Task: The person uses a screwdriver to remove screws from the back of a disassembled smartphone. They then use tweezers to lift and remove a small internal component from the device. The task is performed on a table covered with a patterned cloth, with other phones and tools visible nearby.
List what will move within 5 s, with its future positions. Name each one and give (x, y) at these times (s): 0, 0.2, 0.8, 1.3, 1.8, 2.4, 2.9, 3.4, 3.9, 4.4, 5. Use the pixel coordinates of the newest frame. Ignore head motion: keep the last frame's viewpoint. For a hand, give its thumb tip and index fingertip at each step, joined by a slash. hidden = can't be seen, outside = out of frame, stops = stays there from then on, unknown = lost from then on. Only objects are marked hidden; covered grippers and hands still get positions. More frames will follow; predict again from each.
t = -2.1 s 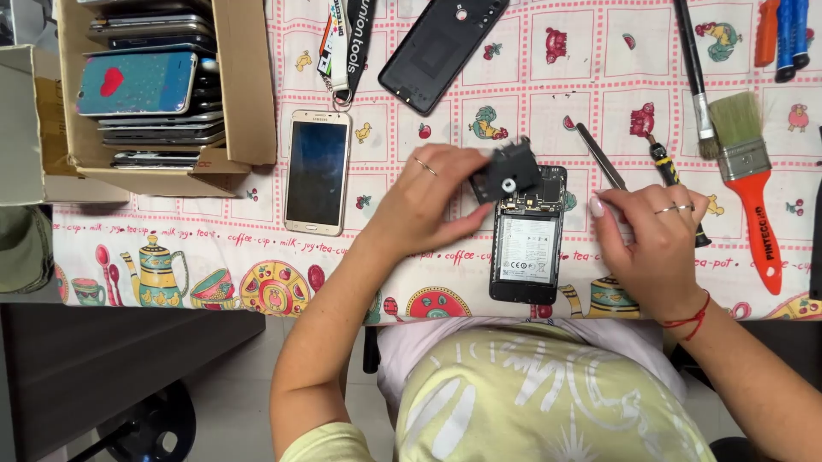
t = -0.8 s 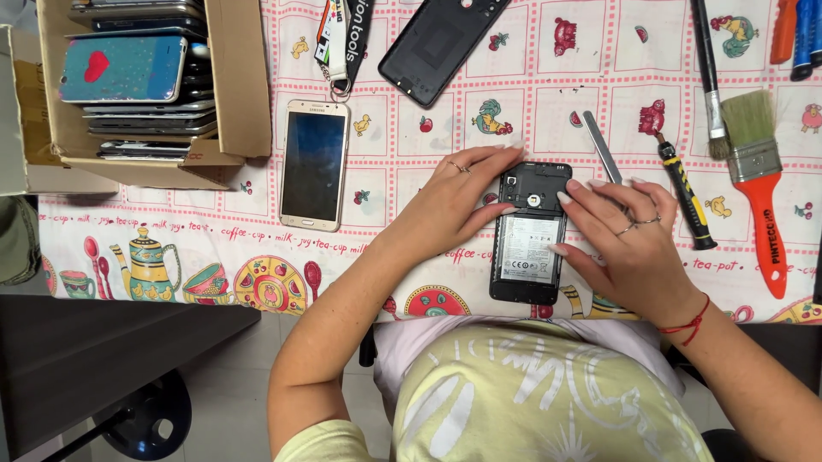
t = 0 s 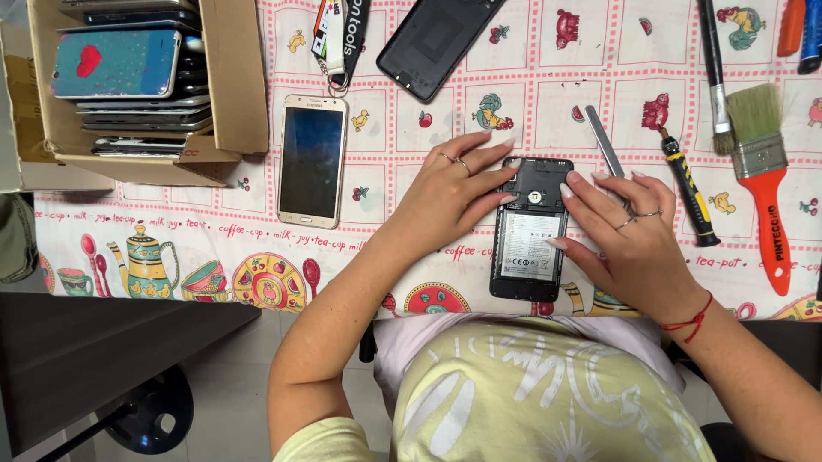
left hand: (508, 197)/(516, 170) (508, 197)/(517, 168) (508, 199)/(517, 178) (515, 227)/(522, 195) (526, 248)/(516, 198) (505, 257)/(513, 218) (492, 238)/(507, 217) (497, 253)/(500, 188) (510, 256)/(517, 194) (534, 253)/(519, 210) (551, 247)/(539, 202)
right hand: (555, 237)/(566, 199) (554, 238)/(565, 199) (547, 249)/(554, 203) (545, 254)/(556, 207) (539, 256)/(551, 203) (539, 257)/(546, 202) (539, 254)/(546, 200) (533, 266)/(533, 212) (517, 265)/(524, 208) (531, 271)/(532, 205) (668, 183)/(699, 160)

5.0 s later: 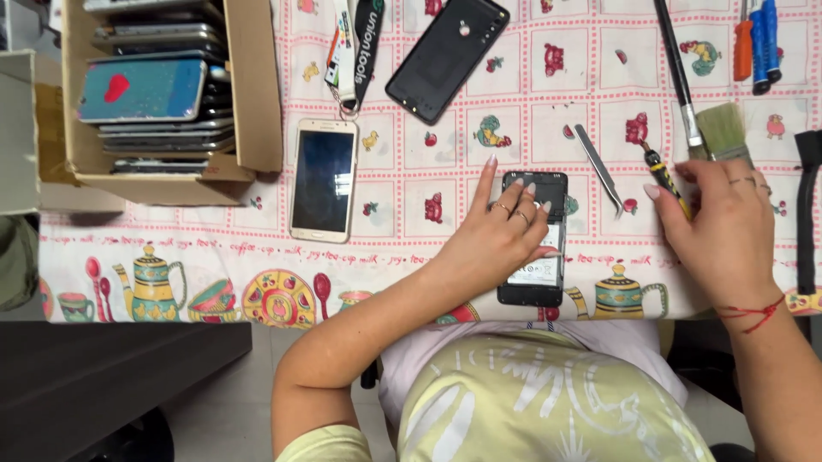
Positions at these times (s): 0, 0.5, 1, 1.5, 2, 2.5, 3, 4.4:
black and yellow screwdriver: (669, 189) (700, 140) (663, 32) (681, 41) (679, 43) stops
right hand: (656, 191)/(682, 171) (686, 133)/(705, 123) (637, 78)/(644, 14) (660, 32)/(658, 57) (659, 31)/(648, 56) (651, 36)/(649, 59) (655, 35)/(652, 59) (667, 31)/(653, 59)

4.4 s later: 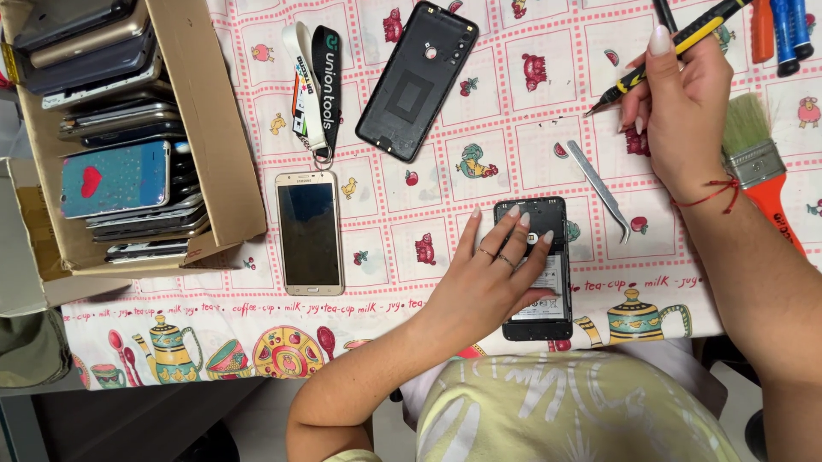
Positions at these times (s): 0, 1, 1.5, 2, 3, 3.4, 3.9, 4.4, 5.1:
black and yellow screwdriver: (672, 50) (624, 95) (594, 123) (590, 127) (589, 129) (587, 129) (589, 125) (591, 122) (596, 121)
right hand: (660, 33)/(649, 60) (600, 102)/(599, 119) (575, 137)/(574, 149) (568, 143)/(569, 152) (566, 145)/(567, 154) (565, 146)/(566, 155) (566, 143)/(569, 150) (567, 137)/(575, 146) (573, 133)/(578, 140)

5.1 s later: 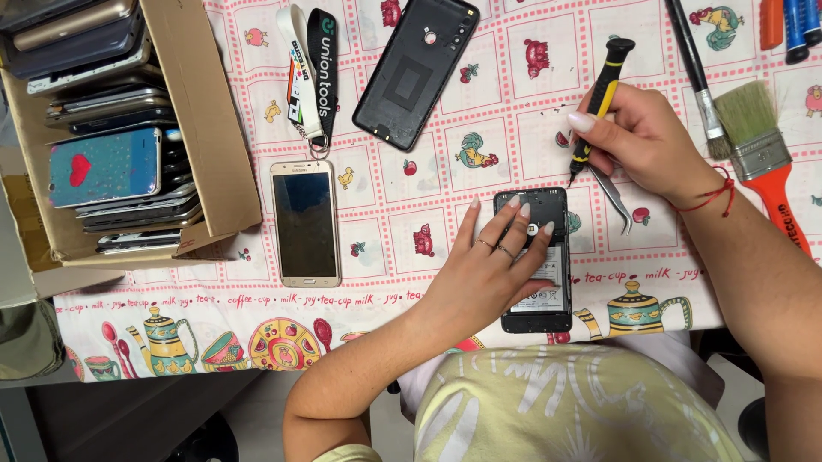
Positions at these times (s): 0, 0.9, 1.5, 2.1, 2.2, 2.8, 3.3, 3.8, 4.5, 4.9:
black and yellow screwdriver: (598, 108) (587, 120) (618, 135) (621, 156) (620, 165) (612, 170) (607, 160) (610, 166) stops
right hand: (575, 121)/(579, 128) (563, 139)/(566, 145) (592, 165)/(577, 164) (597, 180)/(644, 126) (603, 183)/(623, 147) (646, 176)/(611, 178) (618, 167)/(611, 163) (631, 163)/(632, 176) (632, 154)/(616, 160) (649, 154)/(623, 160)

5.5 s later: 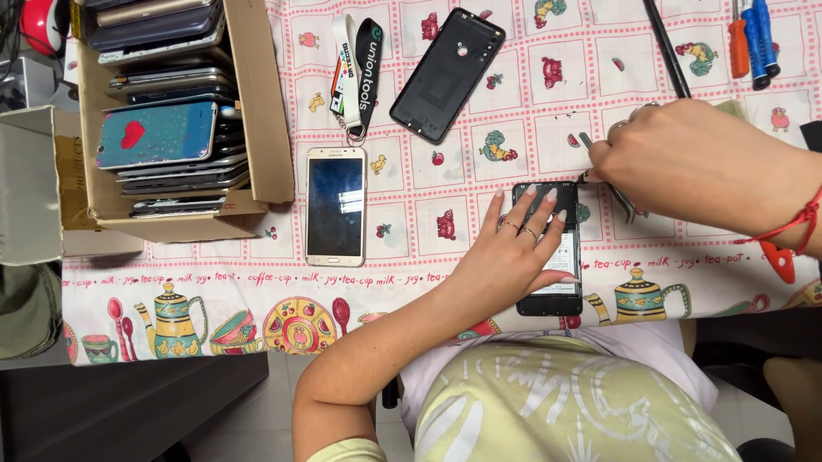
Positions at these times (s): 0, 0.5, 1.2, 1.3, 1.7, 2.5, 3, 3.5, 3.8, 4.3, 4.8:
right hand: (640, 162)/(638, 173) (627, 152)/(630, 168) (631, 158)/(628, 170) (613, 173)/(639, 173) (621, 170)/(638, 166) (630, 158)/(613, 165) (632, 157)/(625, 168) (636, 156)/(627, 164) (613, 184)/(625, 159) (639, 164)/(616, 170) (634, 158)/(616, 161)

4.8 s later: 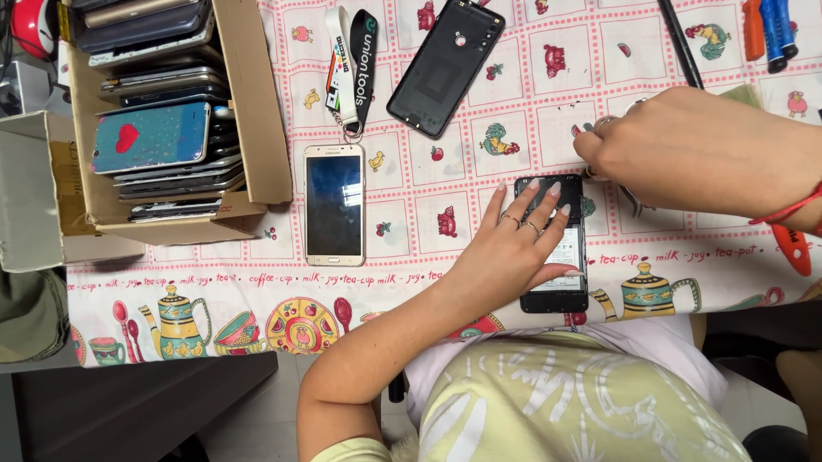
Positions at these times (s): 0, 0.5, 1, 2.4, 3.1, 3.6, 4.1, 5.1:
opened black smartphone: (552, 244) (551, 244) (551, 245) (550, 246) (550, 244) (549, 245) (549, 244) (526, 234)
black and yellow screwdriver: (623, 154) (623, 153) (625, 150) hidden (626, 149) hidden hidden (691, 160)
left hand: (577, 271)/(562, 212) (576, 272)/(562, 213) (577, 272)/(562, 213) (574, 272)/(561, 213) (577, 271)/(561, 213) (577, 272)/(561, 209) (577, 272)/(561, 210) (566, 284)/(547, 279)
right hand: (640, 152)/(620, 155) (637, 156)/(625, 161) (648, 169)/(649, 172) (602, 167)/(611, 168) (664, 150)/(641, 181) (603, 167)/(603, 179) (617, 170)/(614, 177) (686, 162)/(701, 160)

